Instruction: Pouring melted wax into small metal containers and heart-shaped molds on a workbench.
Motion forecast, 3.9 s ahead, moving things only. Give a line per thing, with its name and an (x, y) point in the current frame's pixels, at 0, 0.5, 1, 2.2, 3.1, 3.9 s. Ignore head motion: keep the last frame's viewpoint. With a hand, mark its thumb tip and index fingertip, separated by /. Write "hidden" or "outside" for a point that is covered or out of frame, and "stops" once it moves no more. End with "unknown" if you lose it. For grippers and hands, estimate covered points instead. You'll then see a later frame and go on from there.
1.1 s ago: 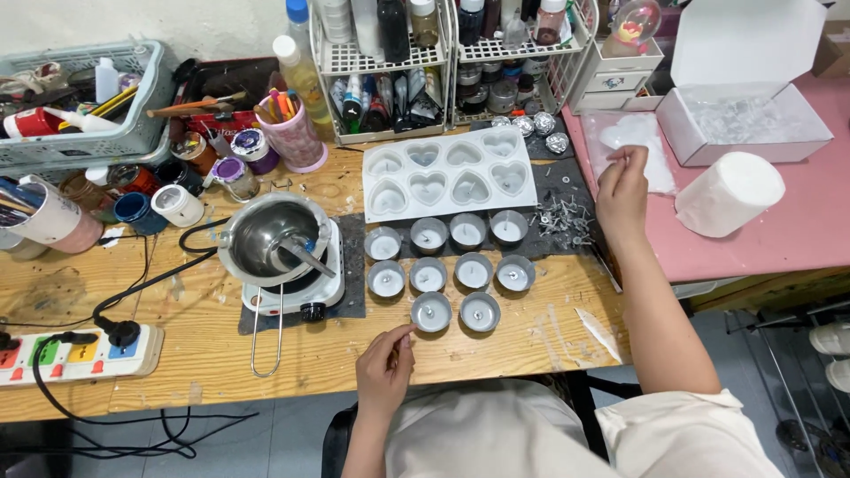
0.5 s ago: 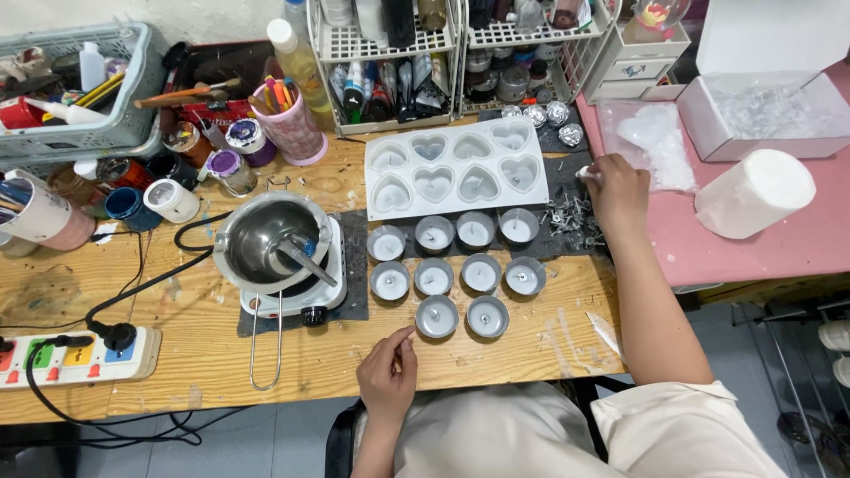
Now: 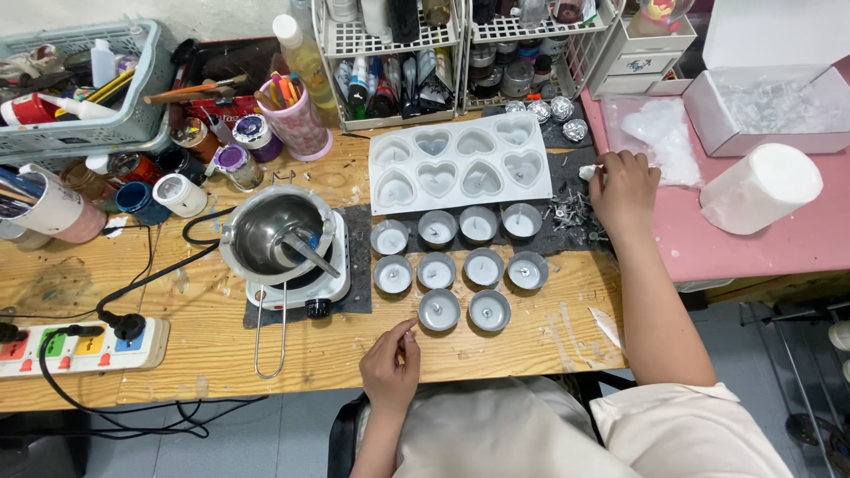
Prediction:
left hand: (410, 333)/(411, 320) (407, 336)/(409, 324) (424, 205)/(409, 187) (369, 160)/(366, 157) (366, 168)/(364, 164) (359, 167)/(362, 170)
right hand: (596, 174)/(600, 166) (598, 170)/(600, 167) (576, 158)/(577, 153) (546, 154)/(546, 148) (542, 158)/(543, 153) (539, 169)/(541, 165)

